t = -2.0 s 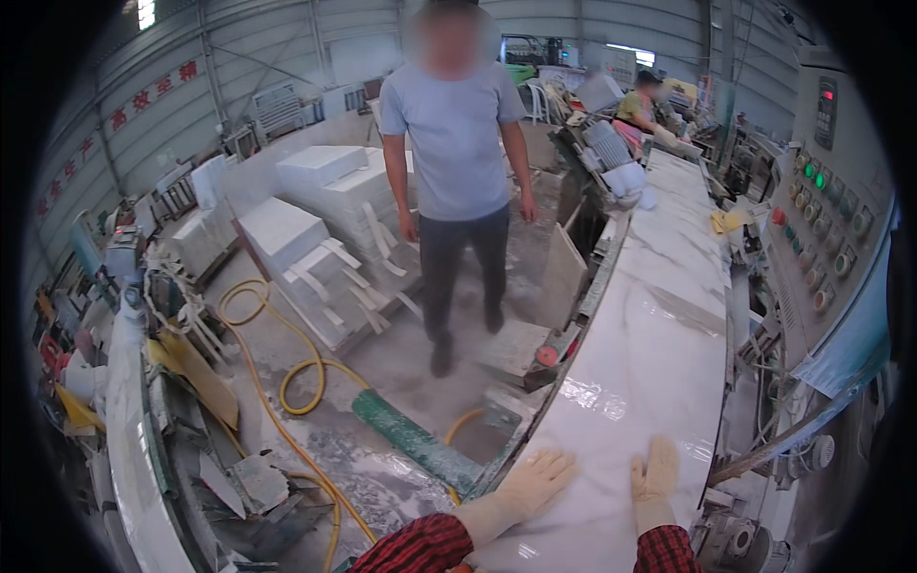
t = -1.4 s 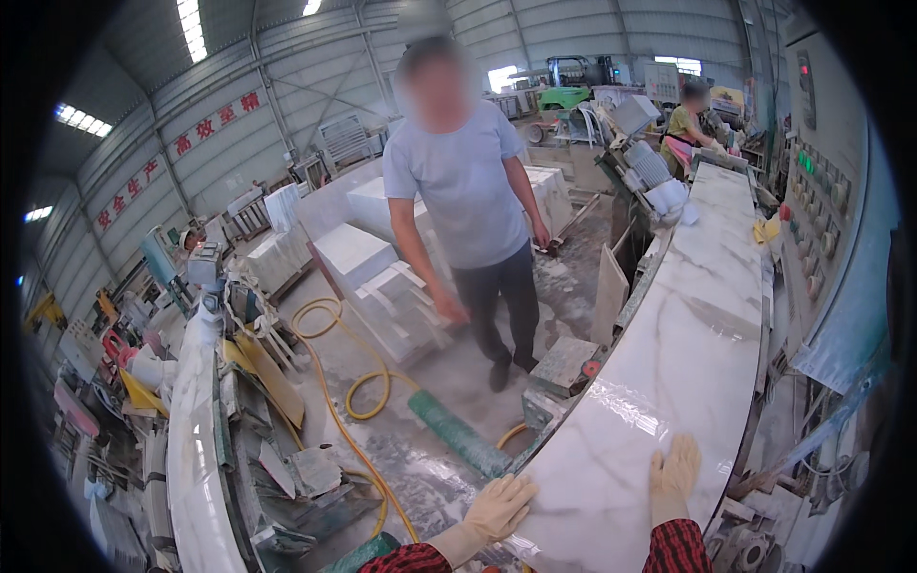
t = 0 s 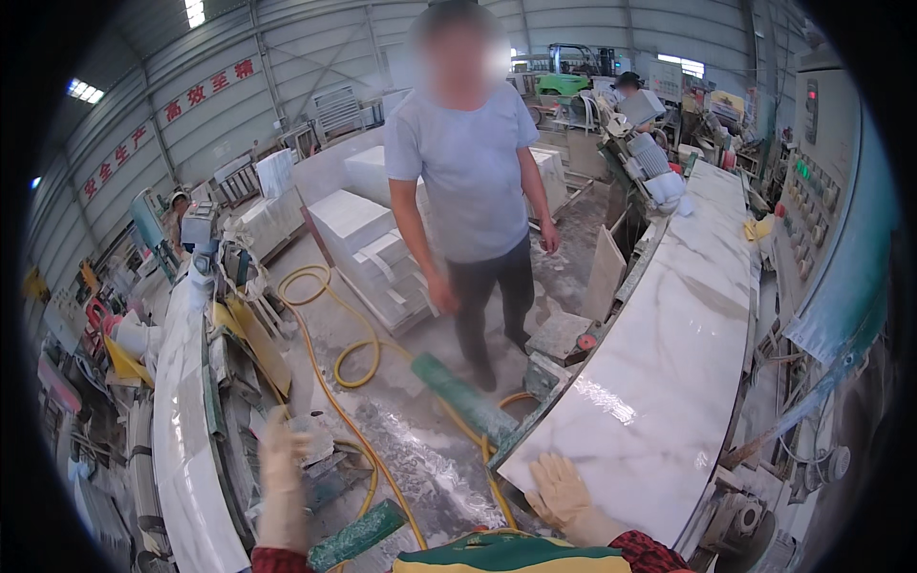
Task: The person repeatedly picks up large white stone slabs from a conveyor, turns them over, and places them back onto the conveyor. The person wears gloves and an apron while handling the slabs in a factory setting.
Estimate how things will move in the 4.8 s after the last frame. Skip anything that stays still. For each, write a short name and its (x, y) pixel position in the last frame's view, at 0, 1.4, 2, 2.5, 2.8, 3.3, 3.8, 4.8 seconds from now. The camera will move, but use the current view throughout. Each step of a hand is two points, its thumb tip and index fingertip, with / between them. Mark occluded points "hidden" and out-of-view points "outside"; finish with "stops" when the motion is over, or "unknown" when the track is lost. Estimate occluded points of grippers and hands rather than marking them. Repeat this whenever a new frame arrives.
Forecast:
white veined marble slab: (613, 461) (619, 451) (631, 443) (627, 437) (635, 434) (634, 430) (630, 434) (644, 405)
left hand: (283, 423)/(284, 407) (544, 484)/(556, 459) (548, 481)/(561, 456) (549, 478)/(562, 453) (552, 476)/(565, 450) (554, 470)/(568, 445) (503, 480)/(512, 455) outside
right hand: (528, 496)/(538, 464) (618, 543)/(620, 520) (620, 528)/(626, 505) (577, 499)/(586, 472) (605, 515)/(607, 492) (656, 539)/(658, 518) (651, 502)/(663, 478) (667, 406)/(676, 392)

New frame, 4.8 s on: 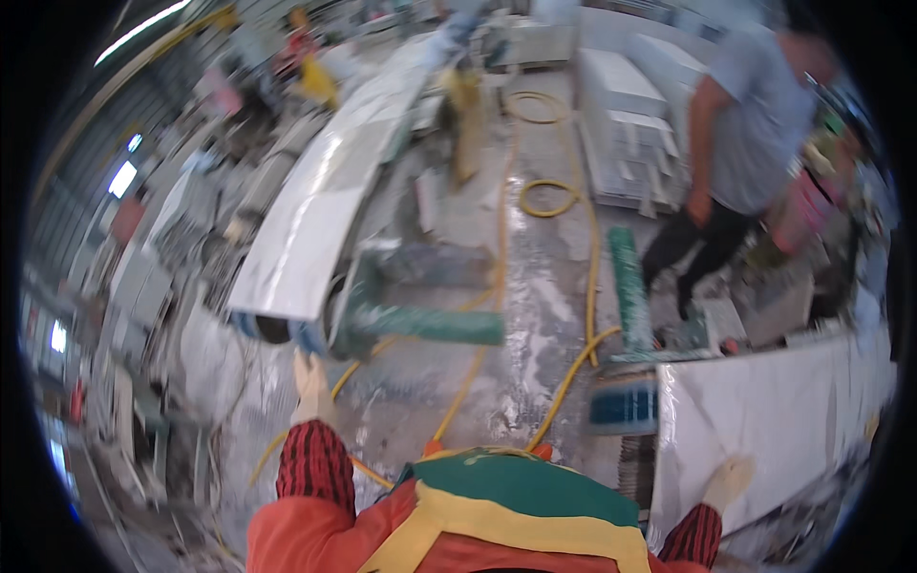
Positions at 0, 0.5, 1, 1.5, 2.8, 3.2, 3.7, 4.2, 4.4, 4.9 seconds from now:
white veined marble slab: (298, 258) (299, 248) (289, 265) (297, 240) (290, 262) (287, 258) (284, 276) (283, 283) (279, 280) (280, 288)
left hand: (316, 358)/(299, 347) (314, 307)/(303, 290) (324, 307)/(316, 288) (318, 309)/(311, 289) (293, 275)/(289, 259) (284, 280)/(284, 263) (299, 279)/(302, 258) (298, 256)/(300, 237) stops
right hand: (735, 458)/(747, 457) (653, 482)/(679, 485) (546, 498)/(559, 500) (529, 414)/(537, 412) (309, 314)/(309, 287) (298, 320)/(303, 292) (316, 301)/(329, 279) (313, 324)/(331, 306) (324, 335)/(348, 330) (320, 357)/(325, 369)

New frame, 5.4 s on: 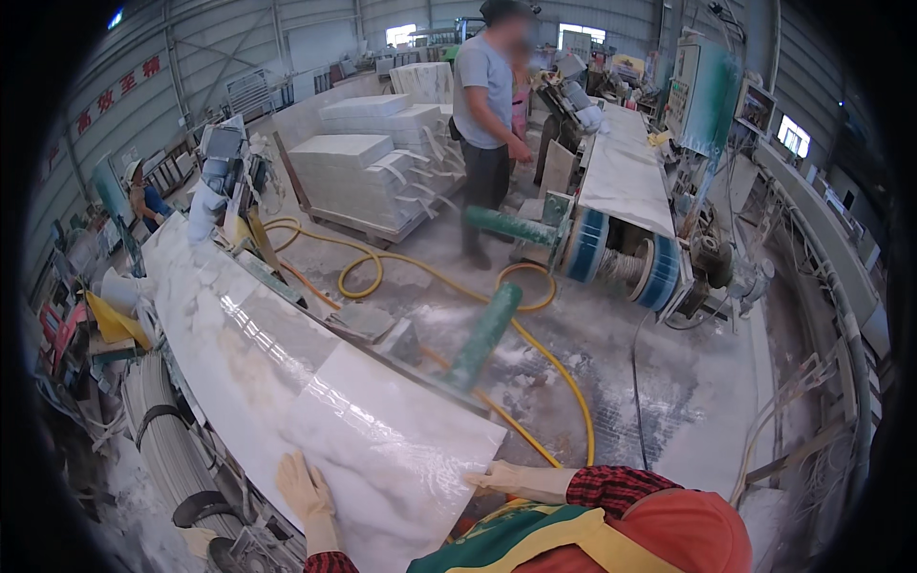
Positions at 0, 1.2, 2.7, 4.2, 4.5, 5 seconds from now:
white veined marble slab: (390, 461) (373, 453) (617, 296) (618, 261) (614, 259) (620, 243)
left hand: (312, 472)/(296, 454) (266, 425)/(254, 434) (543, 276)/(534, 293) (561, 243)/(553, 259) (556, 253)/(551, 271) (579, 235)/(567, 228)
right hand: (463, 478)/(472, 490) (464, 478)/(465, 497) (675, 294)/(676, 293) (670, 305)/(670, 318) (671, 300)/(670, 310) (669, 287)/(680, 285)

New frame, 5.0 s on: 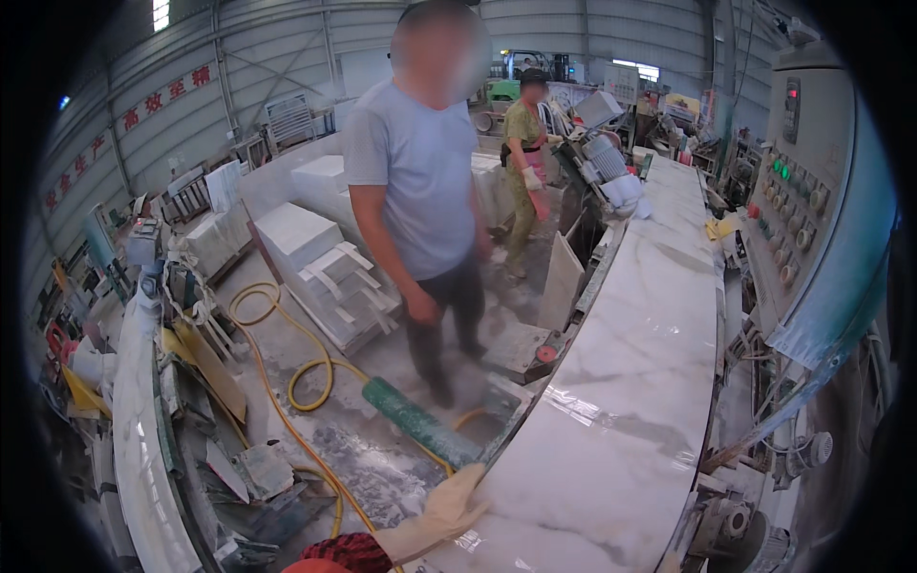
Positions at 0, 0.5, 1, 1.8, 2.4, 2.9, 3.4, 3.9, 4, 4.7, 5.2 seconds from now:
white veined marble slab: (580, 501) (593, 494) (599, 492) (604, 485) (609, 476) (611, 471) (579, 480) (575, 482) (576, 482) (592, 490) (583, 491)
left hand: (491, 498)/(484, 473) (576, 437)/(577, 410) (579, 433)/(580, 404) (593, 430)/(599, 404) (596, 426)/(605, 400) (603, 424)/(608, 398) (506, 516)/(511, 490) (464, 503)/(458, 488) (461, 497)/(458, 488) (458, 476)/(464, 478) (298, 407)/(303, 411)
right hand: (633, 572)/(659, 563) (638, 469)/(667, 445) (643, 464)/(670, 437) (647, 455)/(672, 430) unknown

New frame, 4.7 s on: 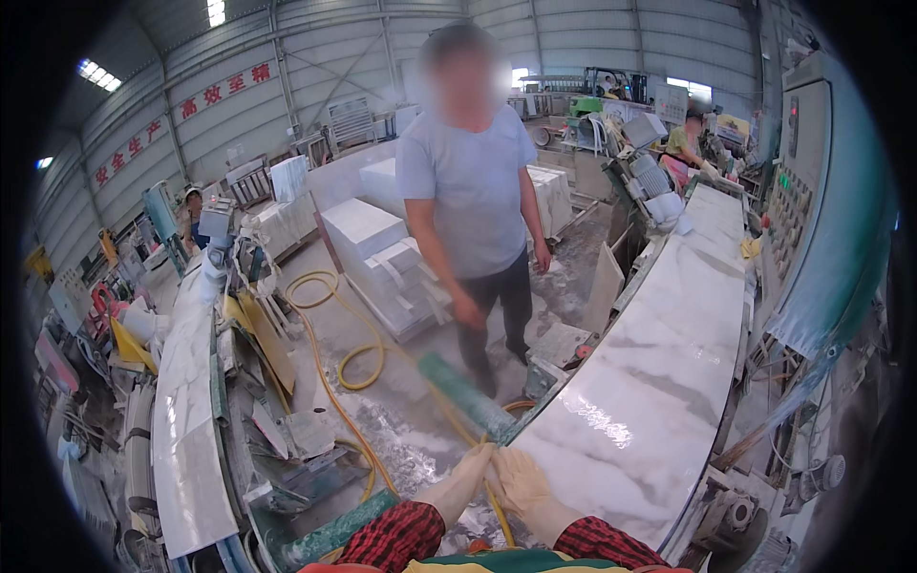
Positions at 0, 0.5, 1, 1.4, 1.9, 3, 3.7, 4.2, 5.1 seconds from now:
white veined marble slab: (609, 466) (596, 464) (601, 458) (604, 455) (607, 455) (618, 458) (621, 449) (623, 449) (602, 463)
left hand: (492, 444)/(496, 448) (363, 361)/(366, 366) (69, 382)/(85, 388) (486, 457)/(478, 450) (500, 455)/(505, 456) (551, 493)/(564, 462) (485, 510)/(482, 484) outside outside
right hand: (492, 475)/(495, 456) (519, 498)/(520, 479) (524, 498)/(523, 476) (554, 511)/(554, 488) (609, 547)/(614, 525) (644, 556)/(647, 532) (576, 508)/(576, 482) (582, 497)/(575, 474) (569, 572)/(583, 549)

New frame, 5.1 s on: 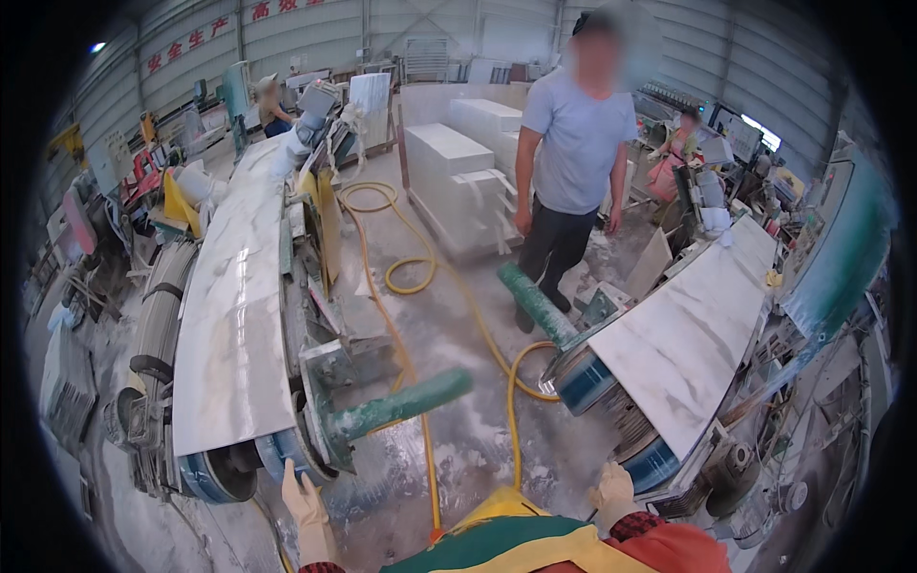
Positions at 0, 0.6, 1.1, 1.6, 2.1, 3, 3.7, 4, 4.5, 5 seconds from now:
left hand: (304, 475)/(290, 459) (269, 466)/(251, 446) (235, 459)/(227, 430) (241, 450)/(233, 420) (240, 449)/(236, 424) (241, 461)/(236, 429) (241, 464)/(234, 435) (238, 468)/(235, 432) (238, 471)/(234, 438) (243, 474)/(237, 439)
right hand: (592, 488)/(606, 469) (497, 465)/(502, 462) (503, 476)/(508, 477) (457, 497)/(474, 493) (460, 506)/(476, 501) (475, 526)/(485, 527) (547, 442)/(537, 432) (602, 320)/(592, 284) (536, 207)/(620, 141) (534, 183)/(620, 116)

